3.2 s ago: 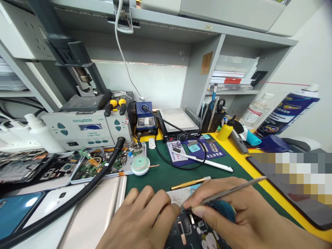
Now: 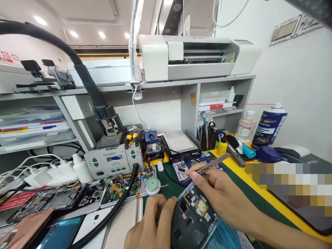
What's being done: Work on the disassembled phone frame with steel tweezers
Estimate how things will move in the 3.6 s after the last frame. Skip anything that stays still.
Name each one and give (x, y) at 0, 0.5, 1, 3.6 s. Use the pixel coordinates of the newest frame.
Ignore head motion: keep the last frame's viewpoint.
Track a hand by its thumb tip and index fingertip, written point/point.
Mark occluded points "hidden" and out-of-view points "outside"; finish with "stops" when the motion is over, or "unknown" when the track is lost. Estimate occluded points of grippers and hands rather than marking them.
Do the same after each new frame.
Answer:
disassembled phone frame: (191, 221) (190, 229) (189, 233) (180, 233)
steel tweezers: (207, 167) (202, 162) (194, 169) (222, 204)
right hand: (191, 171)/(188, 180) (186, 169)/(182, 175) (178, 178)/(173, 187) (189, 208)/(182, 218)

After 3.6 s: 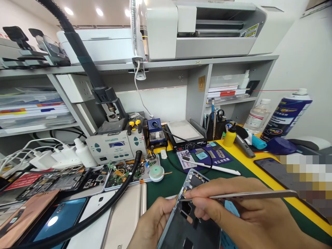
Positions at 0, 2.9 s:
disassembled phone frame: (188, 221) (166, 204)
steel tweezers: (241, 196) (247, 209)
left hand: (178, 200)/(187, 210) (145, 167)/(181, 173)
right hand: (200, 197)/(192, 207) (208, 202)/(192, 191)

